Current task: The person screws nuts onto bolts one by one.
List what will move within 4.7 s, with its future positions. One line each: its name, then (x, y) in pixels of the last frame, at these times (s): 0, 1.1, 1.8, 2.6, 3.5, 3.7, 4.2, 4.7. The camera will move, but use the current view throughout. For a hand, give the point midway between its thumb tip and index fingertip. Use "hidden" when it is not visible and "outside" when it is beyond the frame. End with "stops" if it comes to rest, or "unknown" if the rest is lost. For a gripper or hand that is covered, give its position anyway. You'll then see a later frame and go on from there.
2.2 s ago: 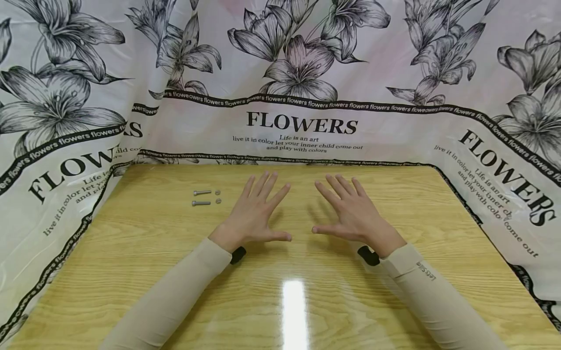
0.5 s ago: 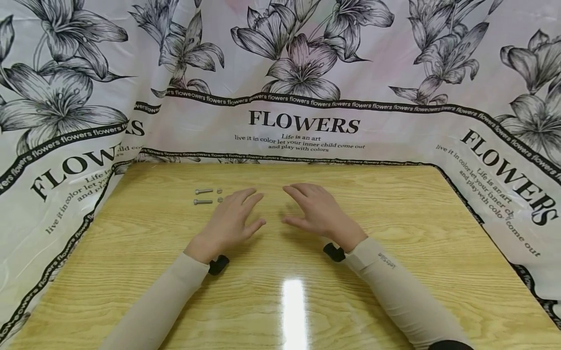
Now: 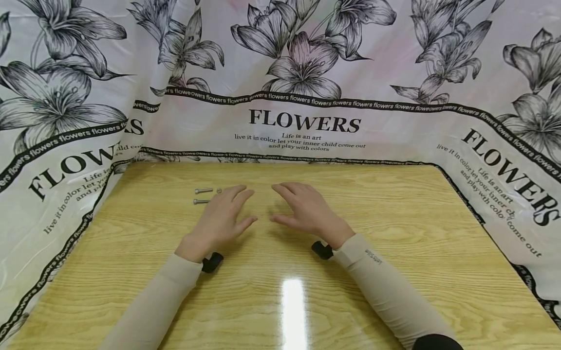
left hand: (260, 204) (238, 197) (226, 193) (217, 193) (209, 197) (207, 198) stops

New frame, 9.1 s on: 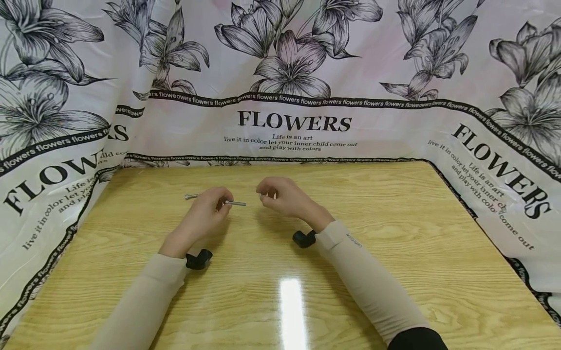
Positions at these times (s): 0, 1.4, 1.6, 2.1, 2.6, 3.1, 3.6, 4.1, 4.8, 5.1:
silver bolt: (235, 203) (251, 199) (253, 198) (258, 198) (264, 195) stops
silver hex nut: (261, 195) (276, 195) stops
left hand: (238, 203) (252, 200) (254, 200) (260, 199) (265, 196) (264, 196) (263, 194) stops
right hand: (264, 195) (278, 196) (279, 196) (279, 196) (279, 194) stops

